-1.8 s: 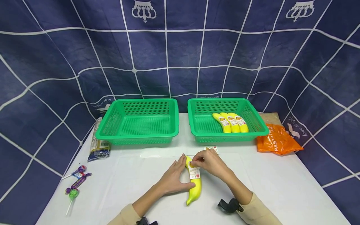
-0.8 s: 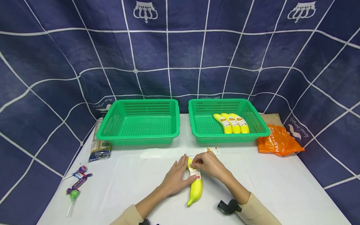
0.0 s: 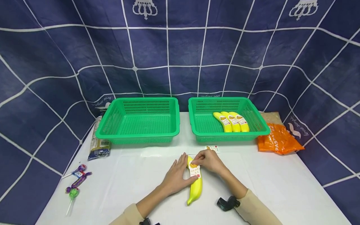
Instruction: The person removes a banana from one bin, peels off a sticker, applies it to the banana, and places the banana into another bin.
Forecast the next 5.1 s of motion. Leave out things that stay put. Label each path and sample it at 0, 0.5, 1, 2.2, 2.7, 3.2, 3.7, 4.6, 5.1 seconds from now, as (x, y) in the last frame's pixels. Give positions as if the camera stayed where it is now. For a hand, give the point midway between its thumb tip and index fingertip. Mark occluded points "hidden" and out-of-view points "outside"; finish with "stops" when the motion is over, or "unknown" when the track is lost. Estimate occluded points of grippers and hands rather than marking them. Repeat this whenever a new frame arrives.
right hand: (191, 165) (196, 168) (196, 166) (193, 168) (192, 168) (192, 167) (193, 168) (196, 173) (194, 170)

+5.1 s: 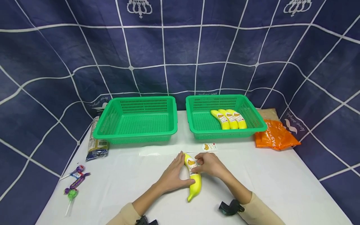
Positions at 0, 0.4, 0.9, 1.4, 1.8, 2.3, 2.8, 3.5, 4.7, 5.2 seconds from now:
yellow banana with sticker: (195, 178) (195, 177) (195, 177) (195, 177) (195, 176) (195, 176) (195, 177) (199, 177) (224, 133) (220, 116)
right hand: (192, 168) (189, 168) (189, 169) (190, 170) (189, 170) (189, 171) (189, 173) (192, 174) (218, 131) (219, 113)

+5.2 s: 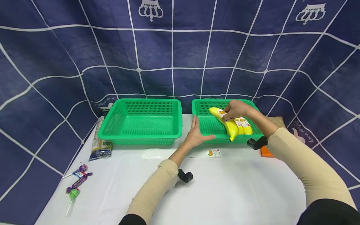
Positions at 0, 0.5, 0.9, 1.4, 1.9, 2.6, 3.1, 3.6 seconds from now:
yellow banana with sticker: (227, 122) (223, 118) (220, 119) (220, 122) stops
right hand: (226, 119) (220, 115) (217, 117) (217, 121) (218, 123) (217, 122) (216, 120) (217, 118)

